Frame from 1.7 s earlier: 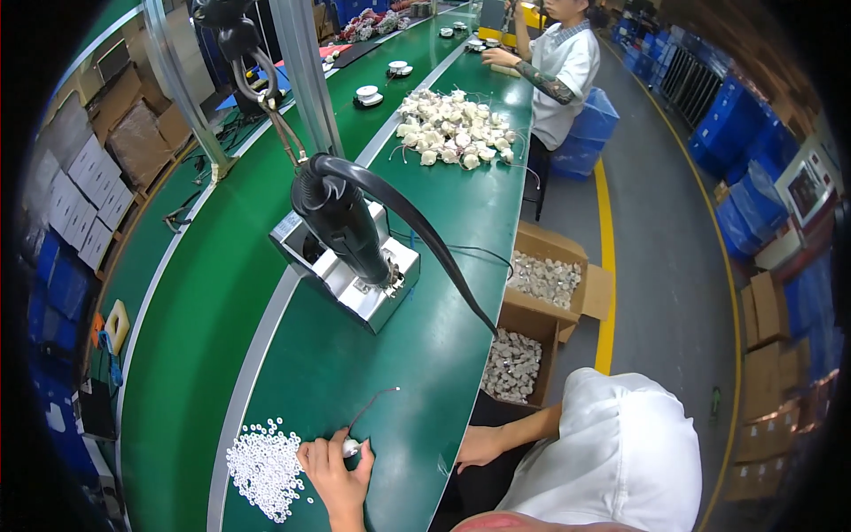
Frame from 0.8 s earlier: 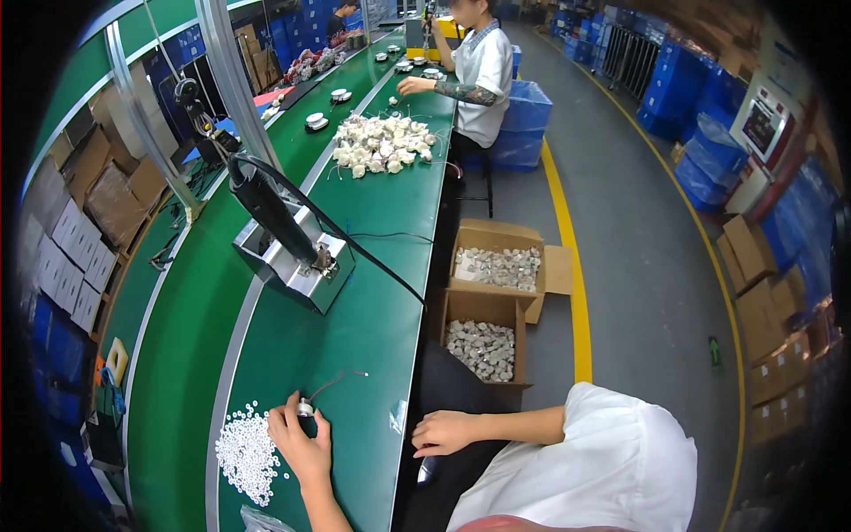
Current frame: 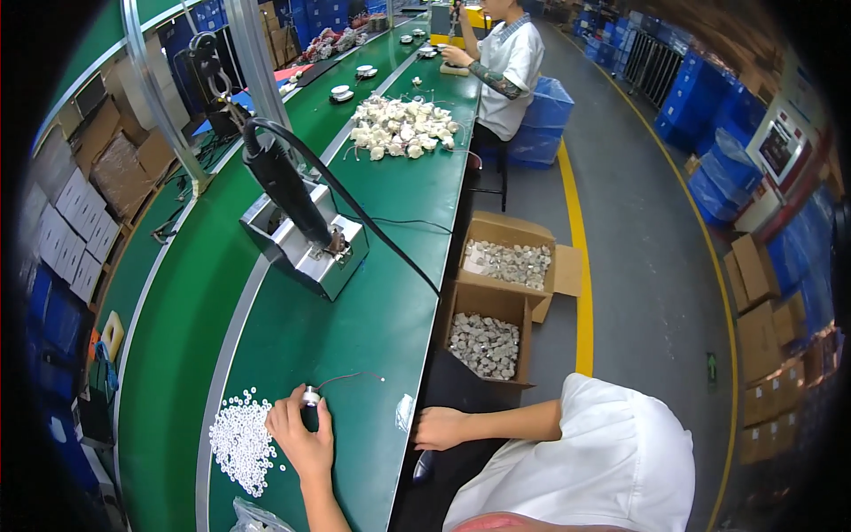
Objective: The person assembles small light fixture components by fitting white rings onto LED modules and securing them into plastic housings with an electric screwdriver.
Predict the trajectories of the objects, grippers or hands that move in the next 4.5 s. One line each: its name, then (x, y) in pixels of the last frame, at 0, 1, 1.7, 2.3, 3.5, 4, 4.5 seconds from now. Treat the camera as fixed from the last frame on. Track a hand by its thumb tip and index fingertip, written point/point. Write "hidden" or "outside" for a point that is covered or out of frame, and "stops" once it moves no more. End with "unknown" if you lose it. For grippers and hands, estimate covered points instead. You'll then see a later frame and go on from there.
white round module with wire: (310, 398) (317, 393) (327, 359) (337, 351) hidden (307, 361) (311, 346)
black electric screwdriver: (289, 190) (302, 177) (316, 155) (326, 236) (289, 319) (318, 291) (364, 284)
left hand: (320, 406)/(302, 391) (331, 402)/(312, 385) (335, 365)/(313, 340) (344, 360)/(321, 338) (333, 367)/(322, 358) (320, 364)/(307, 349) (318, 351)/(293, 333)
right hand: (418, 451)/(423, 439) (296, 223)/(322, 153) (296, 203)/(306, 169) (303, 283)/(293, 213) (285, 357)/(275, 312) (314, 340)/(307, 291) (356, 331)/(369, 318)

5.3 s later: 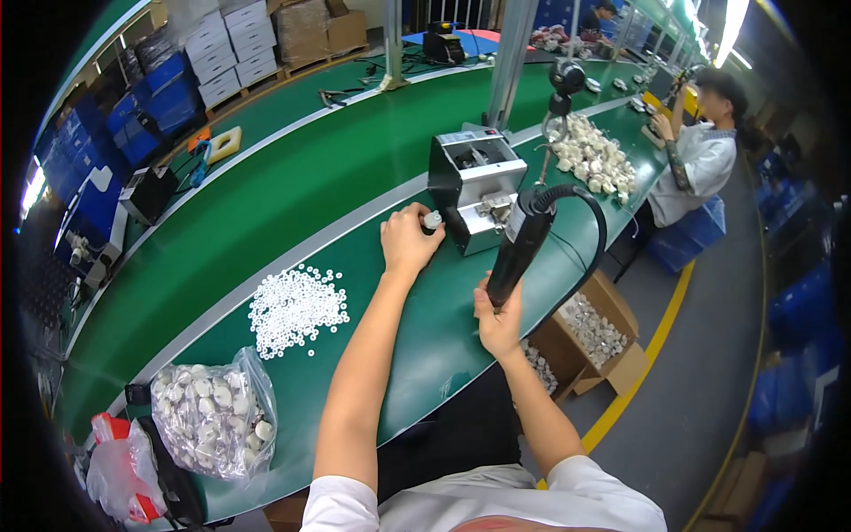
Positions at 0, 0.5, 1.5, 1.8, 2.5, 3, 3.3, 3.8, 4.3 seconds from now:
white round module with wire: (432, 221) (475, 296) (601, 248) (552, 165) stops
black electric screwdriver: (520, 247) (474, 162) stops
white round module with wire: hidden hidden hidden hidden hidden hidden hidden (287, 408) (366, 393)
left hand: (437, 227)/(421, 216) (478, 316)/(477, 295) (395, 423)/(400, 418) (275, 467)/(268, 458) (280, 441)/(272, 427) (268, 443)/(271, 421) (263, 442)/(265, 422) (308, 430)/(287, 394) (351, 389)/(346, 362)
right hand: (472, 290)/(487, 280) (485, 283)/(484, 283) (599, 246)/(595, 239) (575, 194)/(598, 190) (472, 333)/(473, 323) (419, 354)/(418, 345) (418, 358)/(415, 350) (412, 361)/(408, 342) (379, 388)/(356, 359)

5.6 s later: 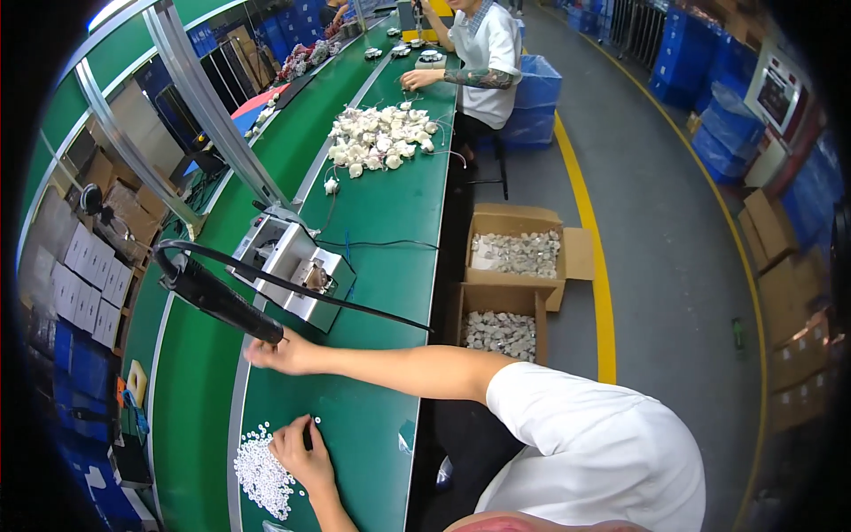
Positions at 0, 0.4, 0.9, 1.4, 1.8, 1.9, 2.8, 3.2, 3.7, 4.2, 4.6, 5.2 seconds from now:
white round module with wire: (253, 351) (275, 388) (286, 385) (293, 393) (289, 397) (292, 399) (294, 403) stops
left hand: (309, 430)/(303, 425) (314, 420)/(300, 409) (313, 418)/(297, 412) (305, 421)/(281, 410) (303, 421)/(274, 410) (304, 422)/(276, 410) (305, 418)/(275, 407) (305, 418)/(278, 408) (305, 418)/(281, 409) (306, 418)/(286, 409) (309, 421)/(291, 414) (311, 417)/(292, 411)
right hand: (249, 363)/(259, 360) (268, 402)/(274, 393) (276, 384)/(280, 380) (297, 388)/(288, 391) (293, 397)/(284, 396) (294, 400)/(286, 396) (291, 405)/(287, 396) (293, 405)/(283, 401) (293, 409)/(284, 403) (298, 413)/(285, 405) (301, 412)/(285, 412) (304, 411)/(292, 406)

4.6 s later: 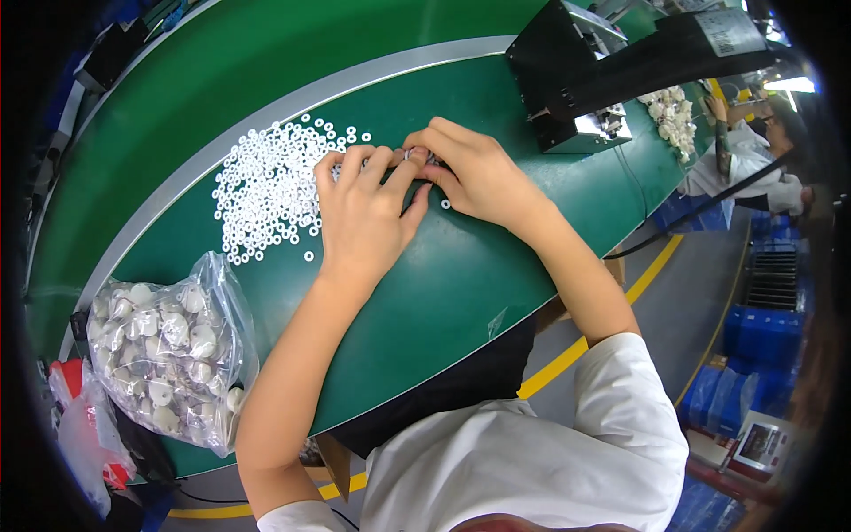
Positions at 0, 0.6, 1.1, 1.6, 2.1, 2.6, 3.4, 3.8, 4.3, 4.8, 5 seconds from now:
white round module with wire: (423, 160) (426, 157) (432, 141) (427, 143) (429, 149) (430, 150) (421, 161) (418, 159) (415, 155) (480, 75) (480, 75)
left hand: (417, 188)/(417, 161) (424, 187)/(423, 161) (395, 179)/(387, 123) (404, 174)/(411, 137) (423, 188)/(415, 135) (415, 188)/(417, 135) (422, 195)/(416, 160) (422, 194)/(412, 161) (427, 199)/(420, 157) (378, 281)/(376, 269) (255, 350)/(246, 338)
right hand: (423, 171)/(414, 151) (426, 174)/(424, 155) (437, 141)/(426, 131) (434, 139)/(429, 133) (430, 145)/(431, 141) (438, 146)/(426, 139) (423, 166)/(416, 145) (419, 164)/(415, 151) (422, 164)/(418, 147) (478, 109)/(505, 75) (476, 114)/(497, 80)

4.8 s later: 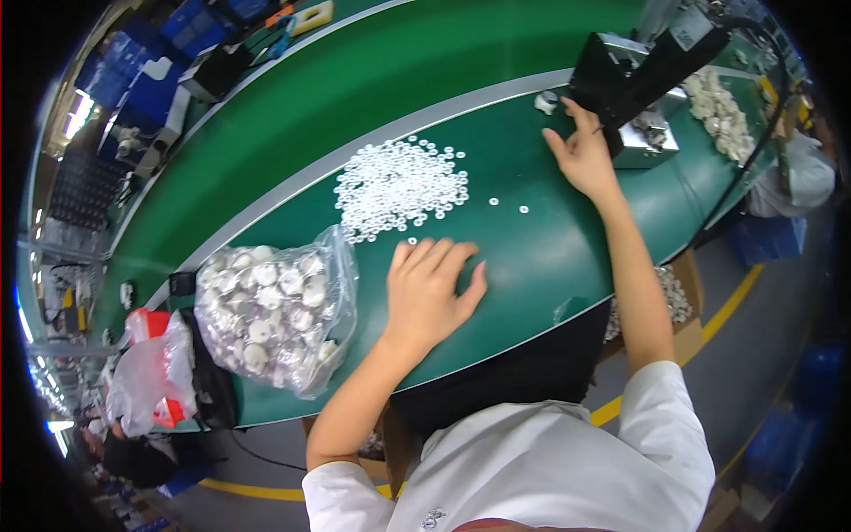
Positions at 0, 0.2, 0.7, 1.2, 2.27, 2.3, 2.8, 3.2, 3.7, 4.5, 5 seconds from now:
white round module with wire: hidden hidden hidden hidden hidden hidden hidden hidden (208, 280) (568, 225) (560, 206)
small white ring: (493, 201) (493, 201) (493, 201) (493, 201) (493, 201) (493, 201) (493, 201) (493, 201) (493, 201) (508, 202) (517, 203)
left hand: (466, 266)/(466, 255) (355, 313)/(350, 300) (291, 319)/(288, 280) (313, 302)/(324, 284) (290, 301)/(304, 273) (292, 301)/(306, 276) (304, 310)/(308, 264) (307, 312)/(304, 267) (246, 282)/(217, 251) (527, 233)/(544, 194) (508, 210)/(516, 171)
right hand: (550, 134)/(570, 103) (549, 138)/(564, 109) (547, 144)/(554, 115) (538, 149)/(542, 120) (516, 152)/(522, 130) (516, 151)/(522, 129) (517, 152)/(522, 138) (516, 154)/(519, 141) (525, 156)/(526, 139) (556, 227)/(561, 216) (558, 209)/(560, 197)

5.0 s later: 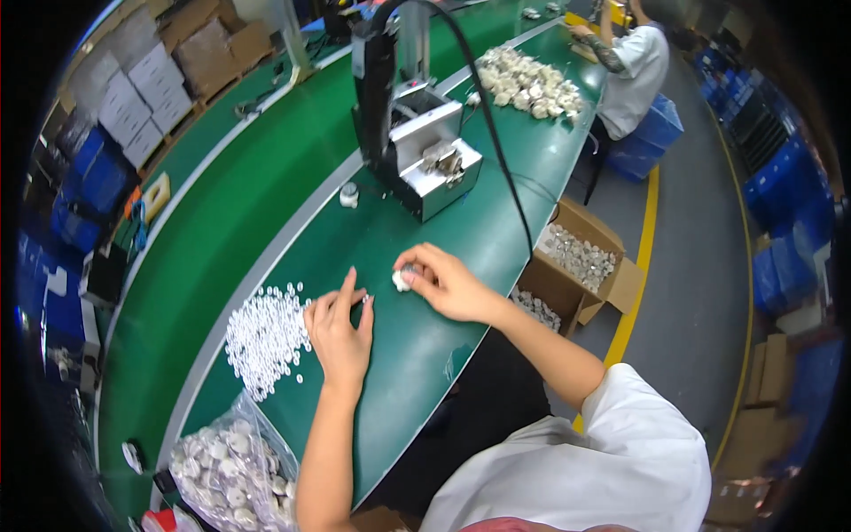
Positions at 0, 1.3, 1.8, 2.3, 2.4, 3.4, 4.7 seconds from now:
white round module with wire: (406, 277) (396, 268) (395, 278) (401, 267) (400, 264) (396, 265) (386, 275)
small white ring: (366, 299) hidden hidden (375, 278) (375, 278) (375, 281) hidden
left hand: (367, 305)/(351, 271) (369, 292)/(366, 289) (370, 295)/(369, 281) (378, 290)/(368, 265) (380, 289)/(372, 271) (381, 292)/(343, 238) (385, 297)/(374, 265)
right hand: (405, 281)/(402, 269) (392, 275)/(392, 264) (397, 285)/(389, 274) (399, 265)/(404, 257) (398, 262)/(400, 255) (385, 259)/(407, 257) (379, 276)/(396, 266)

